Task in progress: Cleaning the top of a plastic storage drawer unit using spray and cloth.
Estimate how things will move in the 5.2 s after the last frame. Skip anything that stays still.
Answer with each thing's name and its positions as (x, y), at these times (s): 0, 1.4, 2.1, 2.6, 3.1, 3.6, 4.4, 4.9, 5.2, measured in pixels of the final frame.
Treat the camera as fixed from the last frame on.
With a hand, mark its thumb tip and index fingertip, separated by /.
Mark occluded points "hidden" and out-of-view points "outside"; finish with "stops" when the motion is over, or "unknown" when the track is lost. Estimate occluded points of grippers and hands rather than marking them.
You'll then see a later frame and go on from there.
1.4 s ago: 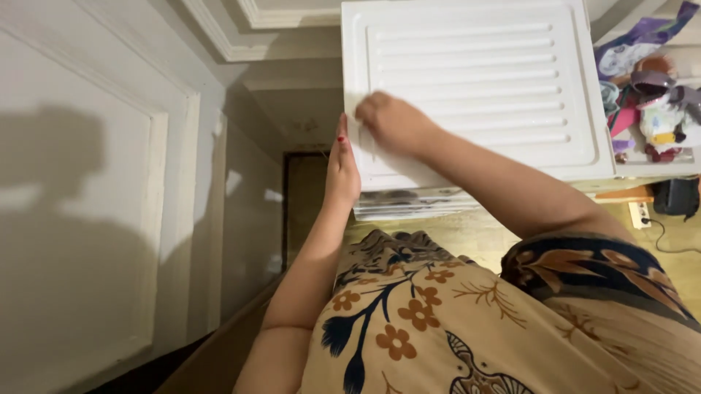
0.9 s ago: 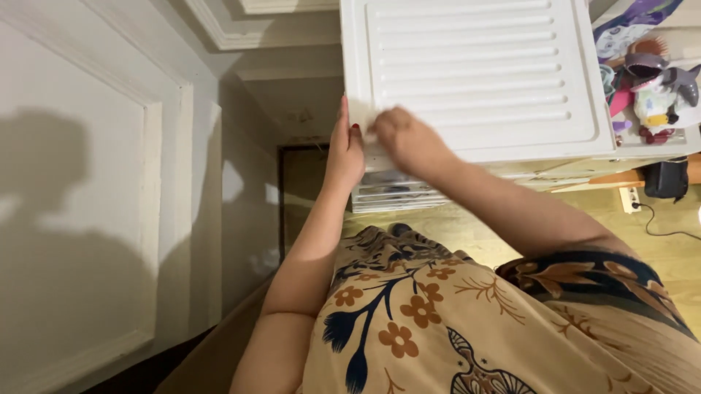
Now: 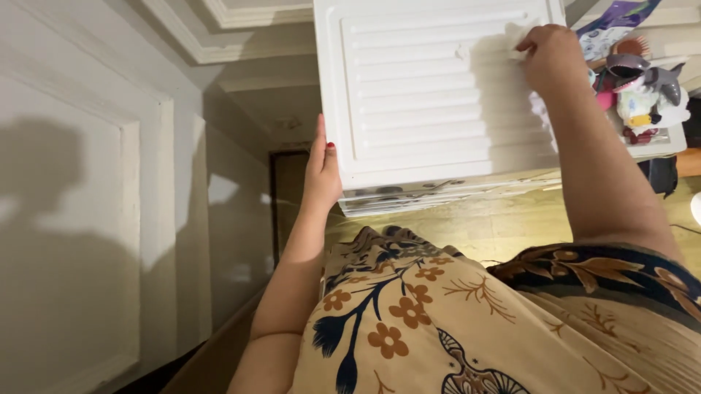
white cleaning wipe: (518, 55) (494, 42) (471, 142) (308, 154) (382, 126) (364, 151) (330, 196) (502, 129) (544, 139)
left hand: (332, 143)/(322, 115) (301, 161)/(289, 138) (284, 155)/(272, 127) (285, 154)/(271, 126) (281, 155)/(265, 128) (262, 168)/(248, 142) (279, 170)/(267, 142) (266, 174)/(253, 147) (275, 186)/(253, 158)
right hand: (526, 52)/(518, 49) (498, 47)/(500, 49) (469, 146)/(475, 144) (312, 154)/(314, 149) (379, 131)/(382, 127) (470, 123)/(473, 124) (339, 208)/(333, 199) (500, 138)/(503, 137) (555, 123)/(552, 123)

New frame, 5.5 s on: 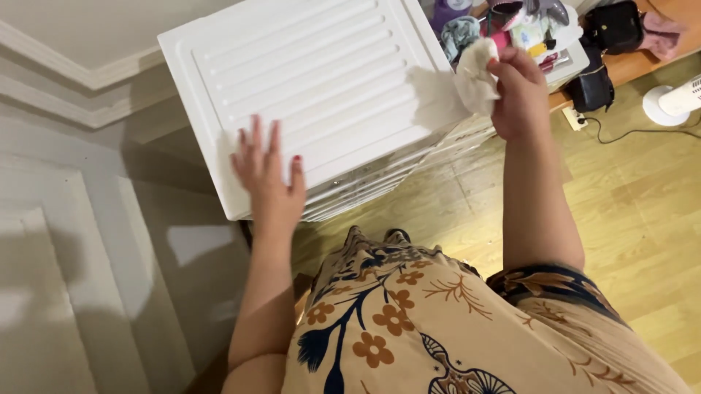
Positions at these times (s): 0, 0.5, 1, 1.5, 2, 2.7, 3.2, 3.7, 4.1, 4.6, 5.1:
white cleaning wipe: (478, 74) (403, 18) (444, 92) (409, 40) (345, 64) (450, 23) (479, 15) (510, 7) (535, 0) (304, 73) (489, 15)
left hand: (295, 155)/(272, 119) (358, 137)/(356, 113) (361, 124)/(362, 100) (376, 125)/(364, 99) (388, 119)/(378, 99) (386, 114)/(377, 96) (307, 118)/(290, 90) (318, 118)/(302, 88) (322, 108)/(303, 77) (314, 119)/(295, 92) (314, 125)/(297, 97)
right hand: (495, 62)/(490, 54) (408, 20)/(404, 17) (460, 85)/(450, 84) (423, 39)/(409, 40) (363, 56)/(352, 56) (462, 25)/(453, 26) (315, 112)/(314, 105) (477, 47)/(469, 50) outside (314, 66)/(307, 66) (494, 14)/(487, 15)

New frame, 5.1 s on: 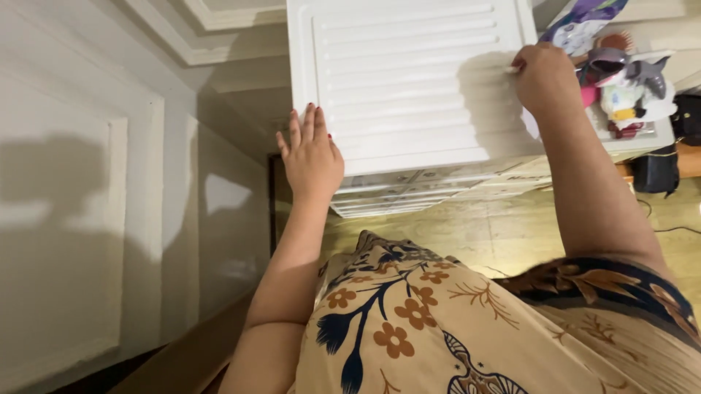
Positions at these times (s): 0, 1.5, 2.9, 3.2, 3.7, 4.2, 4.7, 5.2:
white cleaning wipe: (513, 70) (308, 46) (360, 134) (273, 152) (368, 142) (489, 105) (393, 122) (433, 133)
left hand: (328, 138)/(318, 110) (316, 143)/(305, 124) (244, 164)/(237, 140) (256, 153)/(262, 131) (310, 142)/(303, 110) (356, 149)/(358, 124) (349, 148)/(352, 128) (334, 152)/(333, 134)
right hand: (518, 70)/(511, 69) (319, 41)/(310, 39) (361, 136)/(356, 133) (281, 149)/(276, 145) (371, 144)/(367, 140) (491, 111)/(486, 107) (400, 126)/(393, 119) (442, 133)/(434, 129)

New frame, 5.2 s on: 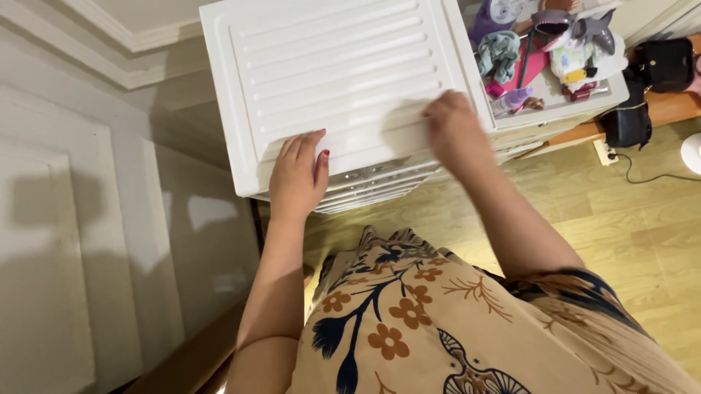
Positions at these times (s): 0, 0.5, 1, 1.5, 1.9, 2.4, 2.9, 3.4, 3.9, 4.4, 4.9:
white cleaning wipe: (425, 118) (453, 82) (483, 101) (444, 85) (440, 86) (435, 87) (430, 88) (234, 58) (223, 65) (288, 110) (256, 140)
left hand: (323, 151)/(320, 132) (395, 144)/(393, 120) (425, 149)/(404, 112) (425, 146)/(401, 109) (424, 150)/(395, 109) (427, 148)/(399, 105) (409, 162)/(395, 123) (224, 181)/(209, 167) (233, 183)/(230, 165) (243, 173)/(238, 156) (222, 180)/(221, 165)
right hand: (434, 117)/(426, 113) (452, 86)/(455, 81) (478, 101)/(481, 96) (442, 85)/(445, 78) outside (432, 3)/outside (428, 93)/(428, 89) (236, 62)/(232, 58) (226, 66)/(222, 62) (293, 116)/(288, 113) (258, 152)/(253, 144)

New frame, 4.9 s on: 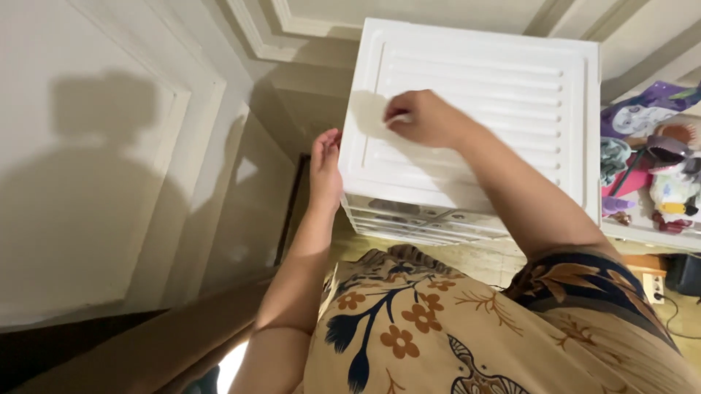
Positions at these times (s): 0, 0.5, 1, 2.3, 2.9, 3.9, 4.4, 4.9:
white cleaning wipe: (396, 119) (313, 181) (353, 193) (570, 92) (559, 180) (531, 101) (563, 160) (555, 54)
left hand: (333, 146)/(336, 134) (293, 146)/(295, 128) (290, 161)/(281, 142) (527, 201)/(526, 179) (524, 196)/(527, 179) (527, 190)/(529, 174) stops
right hand: (395, 130)/(390, 122) (322, 185)/(317, 174) (354, 198)/(349, 192) (576, 95)/(571, 93) (564, 184)/(558, 179) (535, 104)/(531, 99) (567, 164)/(560, 160) (562, 59)/(551, 56)

